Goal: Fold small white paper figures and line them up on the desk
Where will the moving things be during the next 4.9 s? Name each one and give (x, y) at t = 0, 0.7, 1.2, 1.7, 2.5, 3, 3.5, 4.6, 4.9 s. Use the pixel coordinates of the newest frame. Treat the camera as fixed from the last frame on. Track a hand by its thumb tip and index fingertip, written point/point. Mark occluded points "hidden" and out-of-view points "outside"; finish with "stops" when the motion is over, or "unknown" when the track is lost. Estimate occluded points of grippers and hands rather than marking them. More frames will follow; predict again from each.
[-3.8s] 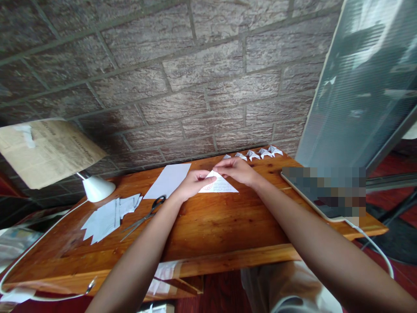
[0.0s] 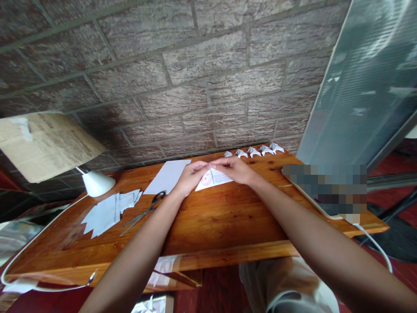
right hand: (212, 167)/(207, 166) (211, 169)/(209, 167) (211, 171)/(208, 170) (210, 170)/(207, 169) (209, 174)/(213, 179) (209, 172)/(217, 179) (209, 173)/(216, 178) (210, 175)/(209, 174) (209, 172)/(213, 175)

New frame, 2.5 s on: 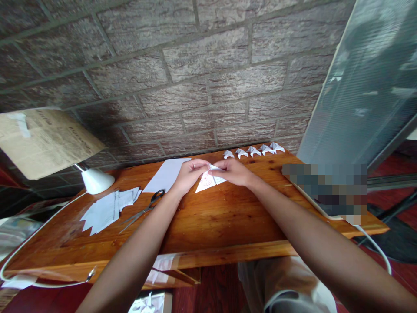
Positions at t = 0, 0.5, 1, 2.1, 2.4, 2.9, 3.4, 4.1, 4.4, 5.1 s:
right hand: (208, 173)/(213, 178) (208, 171)/(216, 178) (208, 172)/(215, 177) (209, 174)/(208, 173) (209, 171)/(212, 174) (208, 174)/(211, 177) (209, 174)/(214, 175) (210, 175)/(214, 175) (209, 175)/(214, 175) (211, 160)/(216, 172)

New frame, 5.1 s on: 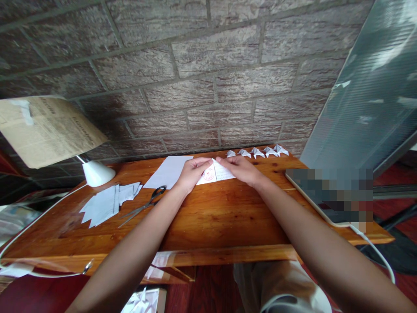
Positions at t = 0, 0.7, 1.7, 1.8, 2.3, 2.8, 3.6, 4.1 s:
folded white paper triangle: (214, 172) (216, 175) (218, 177) (219, 174) (220, 169) (220, 167) (217, 163) (214, 160)
left hand: (214, 162)/(214, 160) (217, 163)/(216, 162) (217, 164)/(217, 165) (218, 167)/(218, 170) (220, 171)/(219, 173) (220, 171)/(219, 169) (215, 164)/(214, 156) (212, 160)/(211, 158)
right hand: (216, 159)/(220, 172) (216, 164)/(221, 172) (216, 170)/(217, 170) (217, 168)/(218, 167) (219, 173)/(217, 171) (219, 170)/(217, 169) (221, 154)/(223, 158) (224, 152)/(222, 152)

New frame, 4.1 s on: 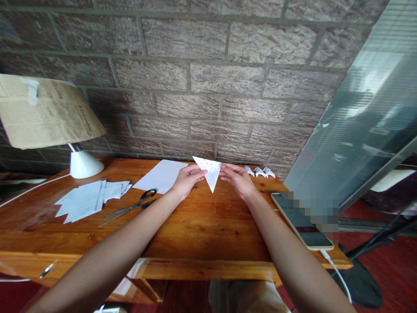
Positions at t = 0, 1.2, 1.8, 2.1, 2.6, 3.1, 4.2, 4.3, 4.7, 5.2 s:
folded white paper triangle: (210, 171) (210, 170) (210, 170) (209, 170) (208, 167) (207, 168) (204, 164) (203, 165) (203, 165) (218, 188)
left hand: (209, 171)/(207, 169) (209, 170)/(207, 167) (209, 170)/(206, 165) (209, 170)/(207, 165) (206, 168)/(203, 164) (206, 169)/(202, 165) (203, 167)/(198, 164) (203, 167)/(198, 165) (199, 166)/(195, 163) (218, 184)/(218, 178)
right hand: (221, 166)/(218, 165) (222, 164)/(220, 168) (222, 163)/(220, 168) (219, 166)/(218, 169) (208, 177)/(209, 182) (205, 182)/(206, 186) (205, 187)/(206, 184) (205, 187)/(205, 182) (260, 197)/(255, 191) (240, 175)/(236, 176)

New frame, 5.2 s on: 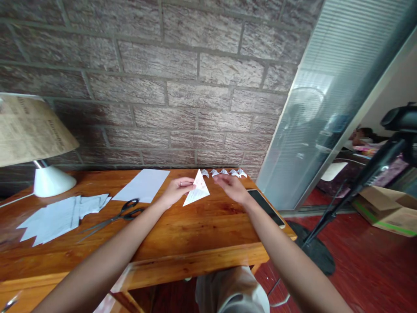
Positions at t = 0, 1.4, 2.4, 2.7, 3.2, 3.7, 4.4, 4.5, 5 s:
folded white paper triangle: (197, 190) (194, 199) (194, 180) (195, 178) (197, 184) (200, 184) (204, 178) (204, 177) (195, 179)
left hand: (197, 187)/(197, 182) (199, 190)/(201, 189) (192, 185)/(193, 178) (191, 180)/(192, 169) (196, 190)/(197, 184) (194, 185)/(194, 181) (187, 178)/(184, 177) (184, 177)/(177, 168) (192, 180)/(193, 179)
right hand: (215, 178)/(212, 179) (201, 183)/(200, 181) (203, 180)/(204, 177) (204, 180)/(205, 174) (201, 186)/(200, 181) (200, 182)/(198, 180) (205, 176)/(204, 175) (205, 176)/(205, 176) (200, 180)/(199, 180)

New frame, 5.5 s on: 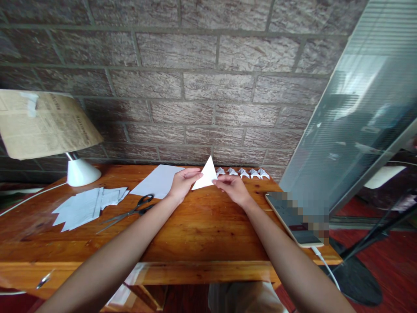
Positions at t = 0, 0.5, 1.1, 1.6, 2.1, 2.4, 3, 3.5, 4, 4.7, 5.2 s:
folded white paper triangle: (207, 176) (210, 184) (215, 187) (213, 188) (212, 184) (211, 184) (209, 182) (208, 181) (213, 189) (217, 195) (217, 196)
left hand: (204, 175)/(201, 170) (204, 172)/(208, 172) (210, 188)/(210, 176) (213, 193)/(212, 187) (211, 187)/(211, 183) (211, 188)/(211, 184) (209, 185)/(208, 180) (208, 185)/(206, 181) (212, 191)/(212, 187) (215, 198)/(215, 194) (216, 199)/(215, 197)
right hand: (214, 182)/(214, 184) (216, 182)/(215, 182) (218, 177)/(215, 173) (213, 186)/(213, 179) (220, 179)/(217, 179) (219, 181)/(216, 182) (219, 181)/(216, 183) (217, 185)/(215, 185) stops

